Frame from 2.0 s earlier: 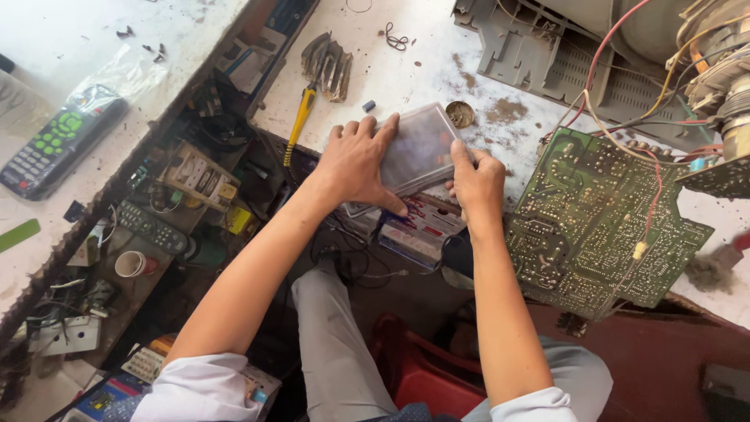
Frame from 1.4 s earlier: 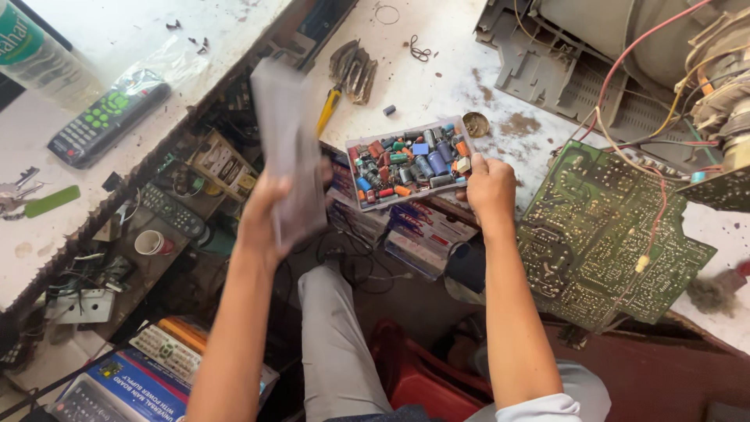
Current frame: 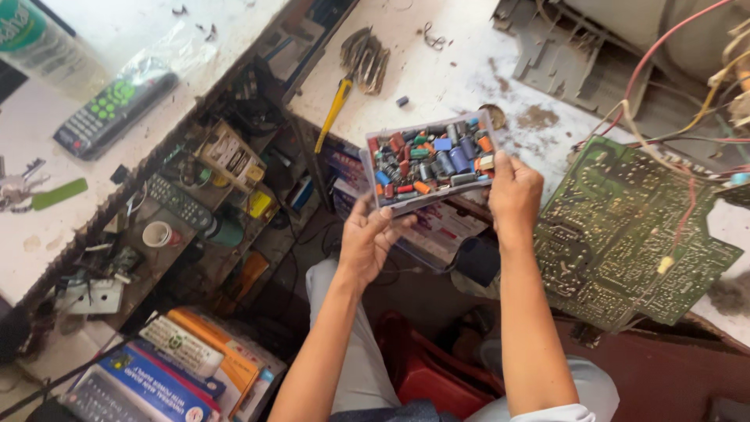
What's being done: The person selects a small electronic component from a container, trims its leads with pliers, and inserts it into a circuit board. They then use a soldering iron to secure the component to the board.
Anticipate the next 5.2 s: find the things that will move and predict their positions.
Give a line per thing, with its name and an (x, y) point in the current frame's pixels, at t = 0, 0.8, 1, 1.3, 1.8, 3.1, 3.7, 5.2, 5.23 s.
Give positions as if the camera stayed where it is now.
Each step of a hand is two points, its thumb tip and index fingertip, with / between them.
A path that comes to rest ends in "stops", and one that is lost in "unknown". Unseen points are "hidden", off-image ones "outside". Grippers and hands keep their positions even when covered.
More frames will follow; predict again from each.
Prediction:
clear plastic box of capacitors: (431, 158) (430, 149) (425, 149) (424, 148) (424, 139) stops
small orange capacitor: (422, 186) (422, 186) (422, 186) (422, 186) (422, 186) (442, 213) (455, 217) (405, 161) (404, 160)
left hand: (391, 209)/(386, 188) (392, 211)/(341, 134) (386, 219)/(353, 105) (386, 211)/(358, 109) (401, 218)/(340, 135) (428, 227)/(436, 213) (439, 224)/(444, 208) (397, 189)/(396, 162) (396, 190)/(395, 163)
right hand: (501, 152)/(487, 161) (498, 147)/(494, 151) (496, 145)/(492, 147) (496, 152)/(489, 154) (497, 161)/(502, 154) (445, 225)/(448, 212) (458, 227)/(460, 209) (473, 147)/(478, 143) (472, 148)/(477, 142)

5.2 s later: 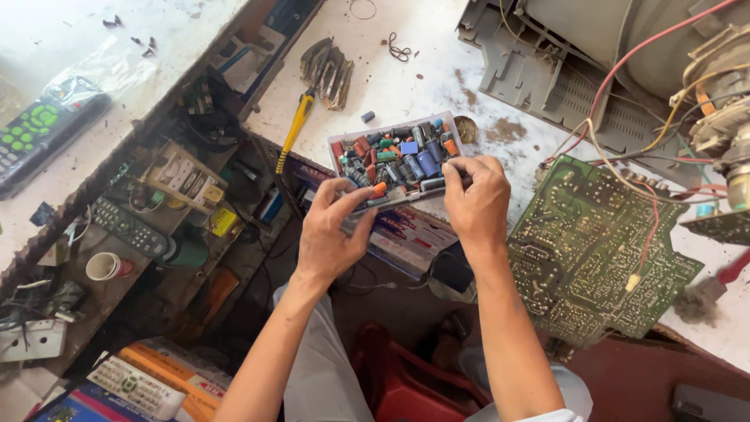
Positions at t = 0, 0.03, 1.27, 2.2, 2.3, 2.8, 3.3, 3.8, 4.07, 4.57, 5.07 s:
small black capacitor: hidden hidden (412, 179) (409, 178) (426, 176) (430, 180) (429, 198) (452, 241) (461, 261) (453, 281) (424, 273)
left hand: (373, 212)/(370, 186) (372, 213)/(369, 187) (215, 60)/(221, 57) (205, 51)/(210, 46) (206, 51)/(215, 48) (207, 51)/(208, 57) (207, 49)/(204, 57) (375, 204)/(380, 188) (439, 258)/(446, 236) (438, 279)/(444, 271) (411, 272)/(415, 266)
right hand: (446, 166)/(451, 161) (445, 166)/(450, 160) (462, 186)/(466, 183) (407, 190)/(408, 164) (417, 189)/(424, 162) (429, 191)/(434, 167) (430, 208)/(437, 187) (448, 253)/(461, 234) (462, 274)/(471, 257) (459, 297)/(465, 283) (430, 288)/(435, 272)

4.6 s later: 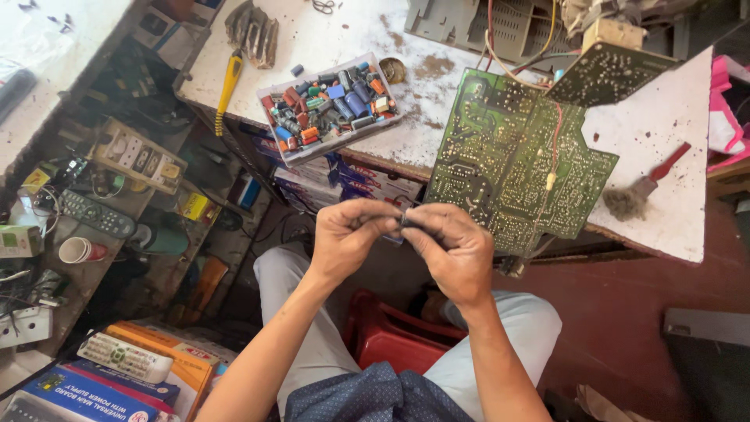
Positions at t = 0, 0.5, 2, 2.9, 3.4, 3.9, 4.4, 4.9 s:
small black capacitor: (405, 220) (379, 219) (402, 222) (418, 77) (412, 75) (283, 161) (229, 192) (359, 135)
yellow soldering iron: (231, 79) (231, 79) (231, 79) (231, 79) (231, 79) (231, 79) (248, 92) (418, 207)
left hand: (390, 220)/(395, 211) (366, 219)/(368, 213) outside (399, 95)/(393, 33) (388, 94)/(360, 33) (279, 167)/(278, 148) (225, 199)/(226, 182) (352, 142)/(355, 132)
right hand: (408, 232)/(411, 217) (382, 228)/(384, 212) (399, 226)/(392, 212) (430, 81)/(413, 72) (414, 76)/(414, 64) (299, 158)/(294, 164) (254, 115)/(256, 98) (431, 199)/(433, 185)

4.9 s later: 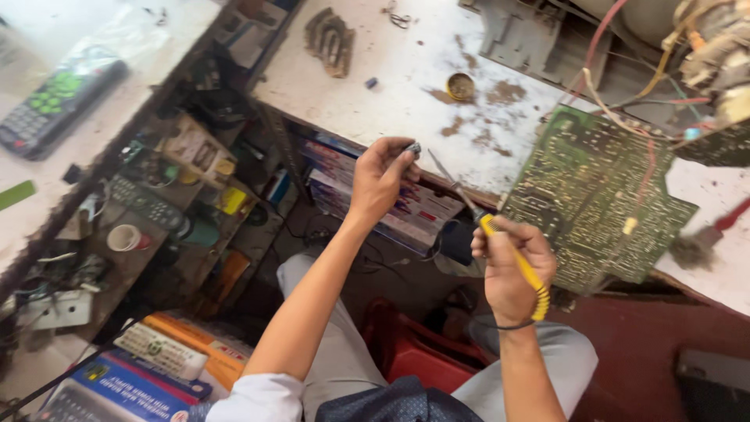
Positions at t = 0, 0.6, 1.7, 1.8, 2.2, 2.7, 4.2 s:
yellow soldering iron: (497, 237) (484, 235) (477, 236) (477, 236) (476, 236) (471, 235) (464, 226)
left hand: (409, 156)/(412, 146) (420, 150)/(423, 142) (419, 149)/(422, 143) (418, 150)/(422, 143) (419, 150)/(423, 143) (414, 148)/(417, 148) (405, 137)/(407, 135)
right hand: (498, 226)/(499, 211) (470, 224)/(477, 211) (462, 224)/(469, 210) (462, 224)/(469, 211) (461, 225)/(468, 212) (456, 224)/(462, 212) (443, 213)/(453, 203)

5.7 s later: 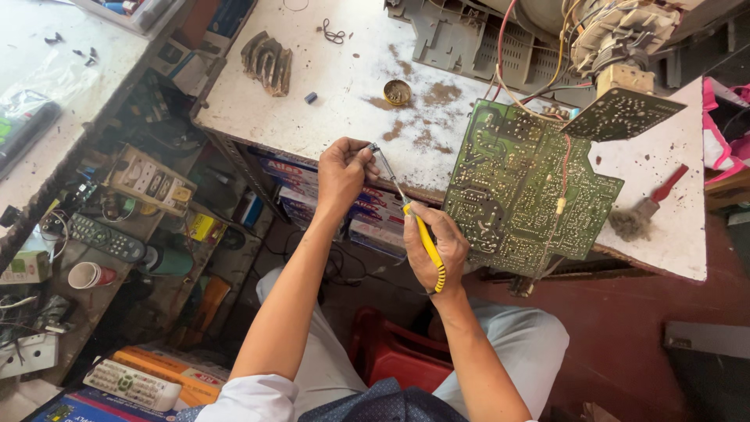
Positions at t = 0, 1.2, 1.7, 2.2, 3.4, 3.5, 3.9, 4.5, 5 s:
small black capacitor: (371, 148) (373, 149) (373, 149) (374, 148) (373, 150) (373, 151) (374, 150) (285, 203) (297, 191)
yellow soldering iron: (420, 227) (418, 229) (423, 229) (421, 226) (433, 218) (431, 224) (419, 227) (304, 130) (269, 119)
left hand: (368, 149)/(372, 146) (369, 152)/(371, 146) (370, 153)/(372, 146) (372, 153)/(373, 147) (371, 154)/(373, 148) (371, 155)/(373, 149) (372, 154)/(374, 148) (285, 203)/(278, 200) (293, 198)/(287, 187)
right hand: (411, 217)/(416, 204) (408, 220)/(412, 207) (414, 217)/(418, 206) (412, 215)/(415, 204) (422, 203)/(427, 193) (421, 207)/(427, 197) (409, 211)/(415, 199) (293, 138)/(293, 116) (306, 168)/(306, 159)

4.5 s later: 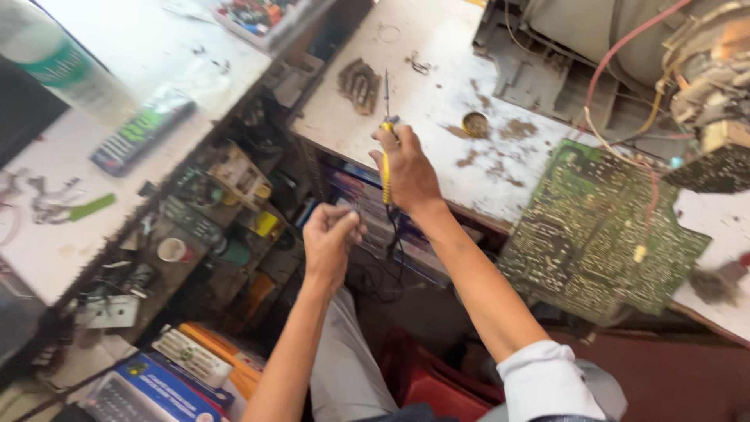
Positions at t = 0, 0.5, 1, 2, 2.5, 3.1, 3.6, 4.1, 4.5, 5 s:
small black capacitor: (355, 213) (370, 204) (463, 212) (478, 126) (476, 127) (472, 129) (564, 206) (691, 310) (647, 304) (583, 310)
yellow soldering iron: (387, 150) (357, 136) stops
large green circuit board: (604, 232) (604, 232) (604, 232) (604, 232) (604, 232) (604, 232) (604, 232) (596, 235) (594, 239) (556, 272)
left hand: (355, 214)/(349, 210) (366, 210)/(362, 199) (454, 210)/(453, 208) (467, 138)/(467, 97) (462, 142)/(451, 90) (462, 143)/(449, 93) (456, 139)/(437, 87) (510, 201)/(522, 194) (501, 205)/(513, 192) (482, 263)/(504, 242)
right hand: (373, 156)/(377, 136) (382, 184)/(382, 176) (475, 208)/(465, 207) (489, 129)/(474, 125) (480, 130)/(473, 127) (486, 129)/(479, 134) (482, 144)/(487, 127) (698, 313)/(702, 307) (650, 307)/(650, 299) (589, 315)/(580, 308)

